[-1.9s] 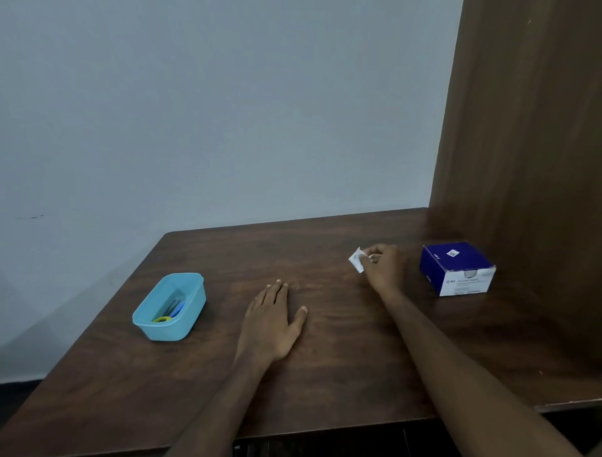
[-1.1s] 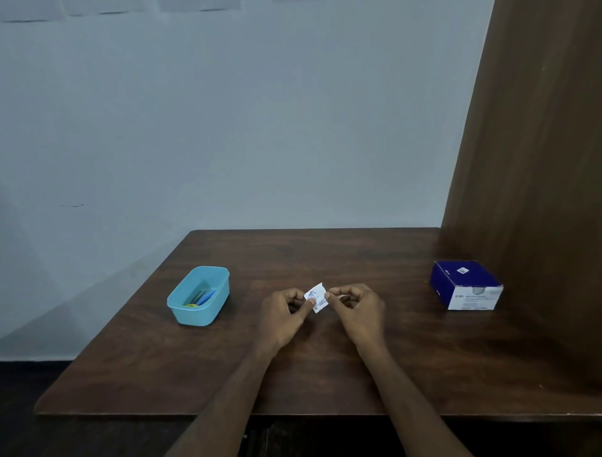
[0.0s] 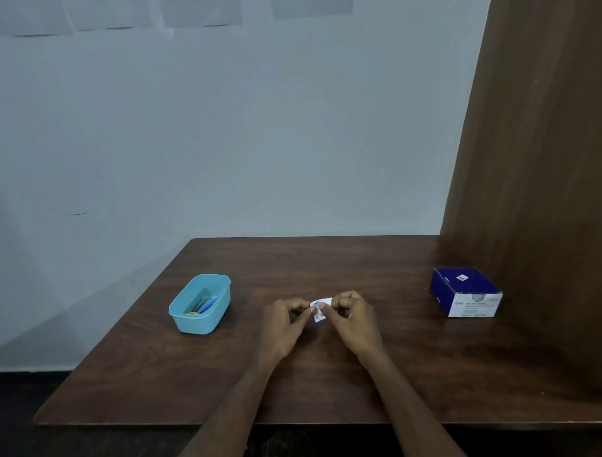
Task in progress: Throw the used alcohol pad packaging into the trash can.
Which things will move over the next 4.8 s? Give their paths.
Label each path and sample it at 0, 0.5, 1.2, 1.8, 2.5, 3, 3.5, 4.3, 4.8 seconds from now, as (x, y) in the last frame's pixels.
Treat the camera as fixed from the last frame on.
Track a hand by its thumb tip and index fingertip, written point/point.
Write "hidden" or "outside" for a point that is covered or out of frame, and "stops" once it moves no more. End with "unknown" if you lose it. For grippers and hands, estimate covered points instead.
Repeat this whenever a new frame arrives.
right hand: (322, 306)/(328, 316) (322, 310)/(324, 298) (337, 296)/(342, 292) (330, 302)/(337, 290) (330, 305)/(331, 300) (324, 307)/(325, 309) (321, 309)/(328, 310) (329, 306)/(325, 304) (335, 306)/(334, 307)

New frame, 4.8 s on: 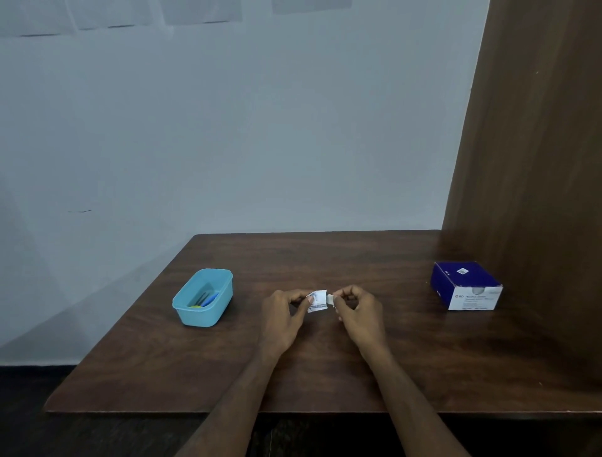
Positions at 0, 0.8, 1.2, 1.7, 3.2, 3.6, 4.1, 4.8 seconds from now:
left hand: (310, 297)/(314, 294) (311, 298)/(315, 294) (311, 299)/(314, 294) (312, 299)/(316, 298) (321, 311)/(319, 314) (314, 301)/(313, 303) (311, 304)/(317, 300) (320, 305)/(320, 299)
right hand: (335, 299)/(334, 301) (322, 307)/(329, 292) (324, 304)/(331, 285) (322, 305)/(338, 285) (329, 299)/(328, 301) (321, 301)/(323, 297) (328, 304)/(323, 300) (327, 304)/(333, 290)

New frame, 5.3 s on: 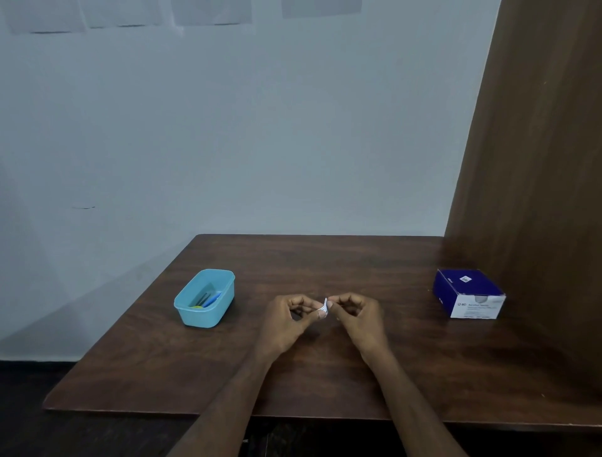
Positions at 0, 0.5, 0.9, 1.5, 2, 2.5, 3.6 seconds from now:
white alcohol pad wrapper: (324, 308) (320, 307) (324, 313) (323, 308) (347, 316) (416, 339) outside
left hand: (325, 313)/(323, 309) (322, 309)/(318, 303) (321, 309)/(319, 308) (313, 309)/(318, 301) (321, 311)/(311, 289) (381, 334)/(374, 320) outside
right hand: (329, 304)/(328, 303) (323, 305)/(318, 309) (325, 306)/(321, 316) (327, 312)/(324, 310) (347, 319)/(348, 319) (419, 343)/(419, 342) outside

